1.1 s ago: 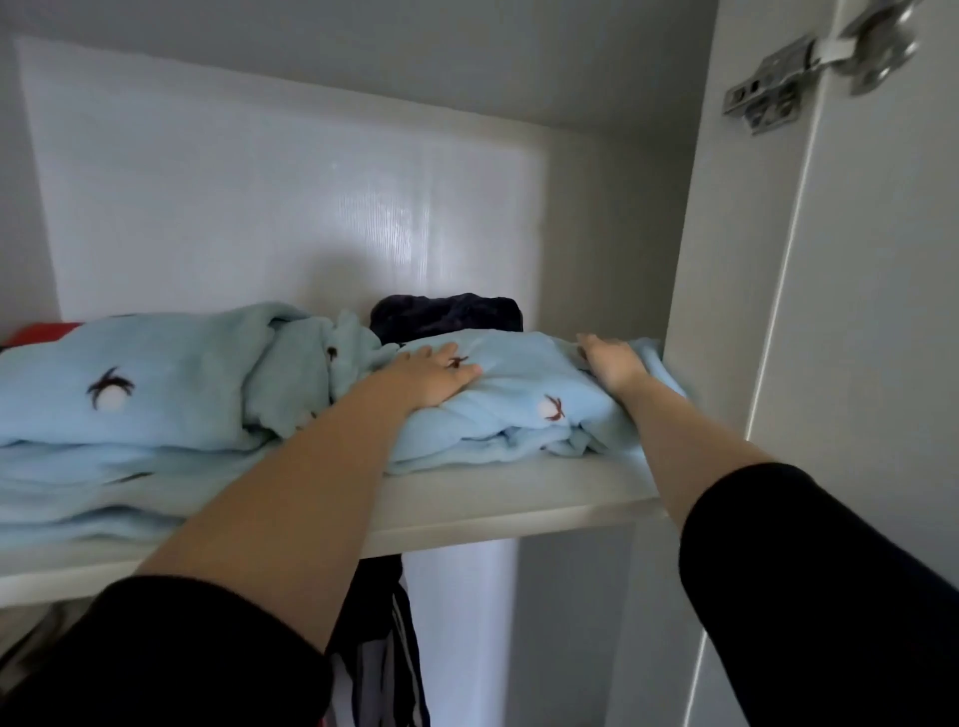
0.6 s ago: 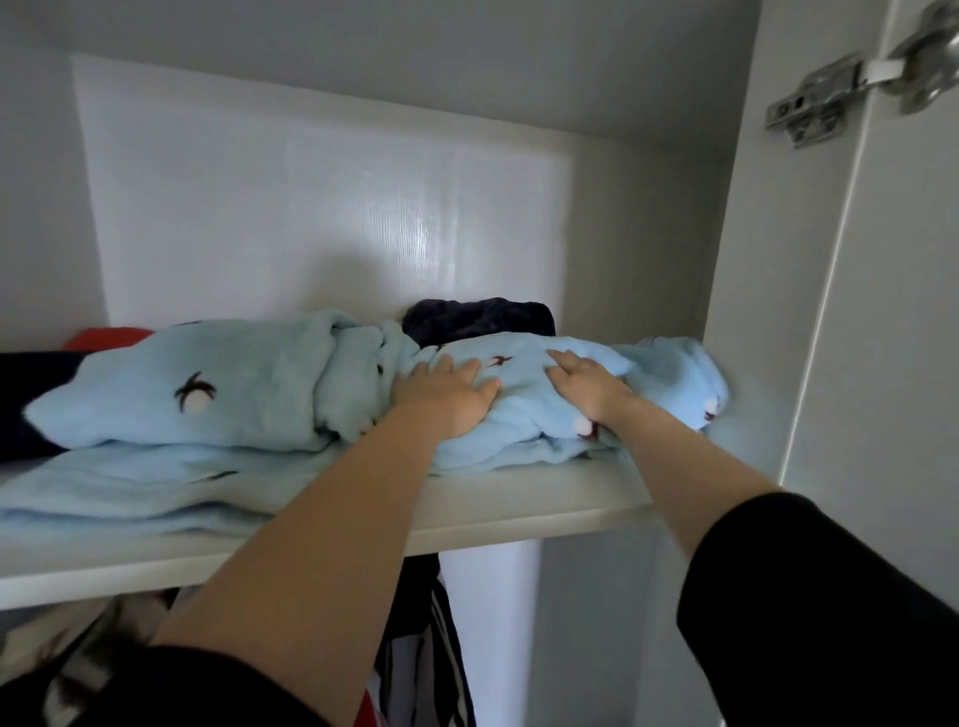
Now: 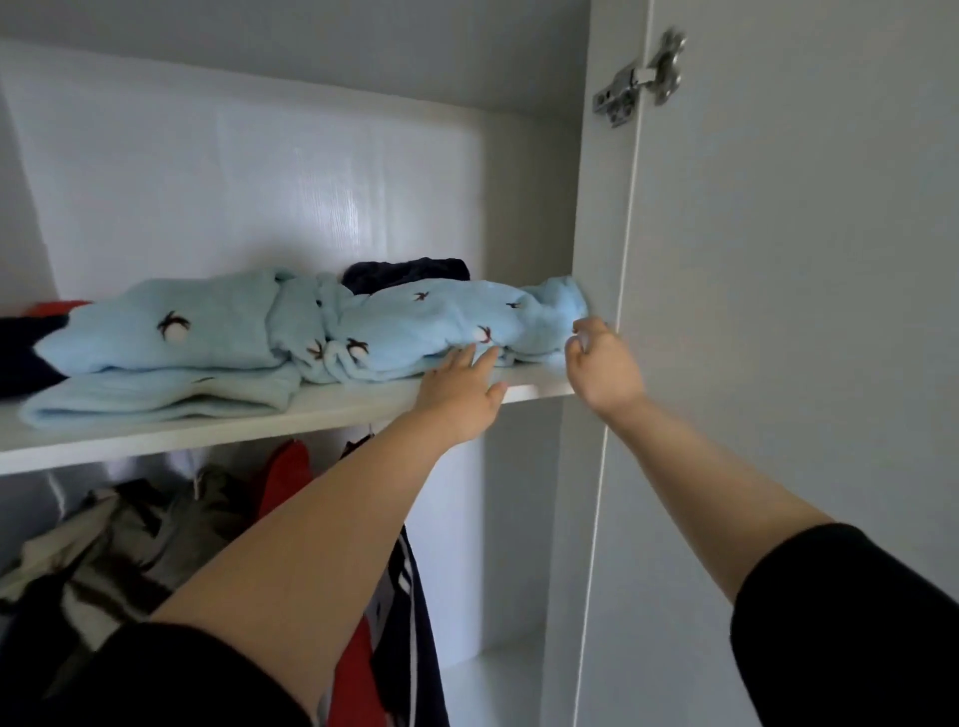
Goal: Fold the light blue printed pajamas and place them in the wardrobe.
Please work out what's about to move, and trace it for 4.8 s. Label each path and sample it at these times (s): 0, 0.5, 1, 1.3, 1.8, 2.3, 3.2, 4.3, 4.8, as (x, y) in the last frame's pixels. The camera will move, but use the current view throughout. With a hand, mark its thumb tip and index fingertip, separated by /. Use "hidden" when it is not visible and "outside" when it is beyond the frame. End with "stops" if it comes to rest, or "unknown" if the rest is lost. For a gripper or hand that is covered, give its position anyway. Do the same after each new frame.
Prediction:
white wardrobe door with black knob: (779, 345) (779, 345) (827, 598) (719, 650) (516, 556) (458, 479) outside stops
white wardrobe door with black knob: hidden hidden outside outside outside outside outside outside (88, 525)
left hand: (497, 376)/(491, 340) outside/(831, 593) outside/(856, 708) outside (358, 683)/(361, 674) (318, 581)/(326, 591) outside outside (227, 617)/(216, 679)
right hand: (575, 337)/(577, 323) outside outside outside (366, 624)/(356, 637) (331, 524)/(320, 535) outside outside (349, 573)/(345, 514)

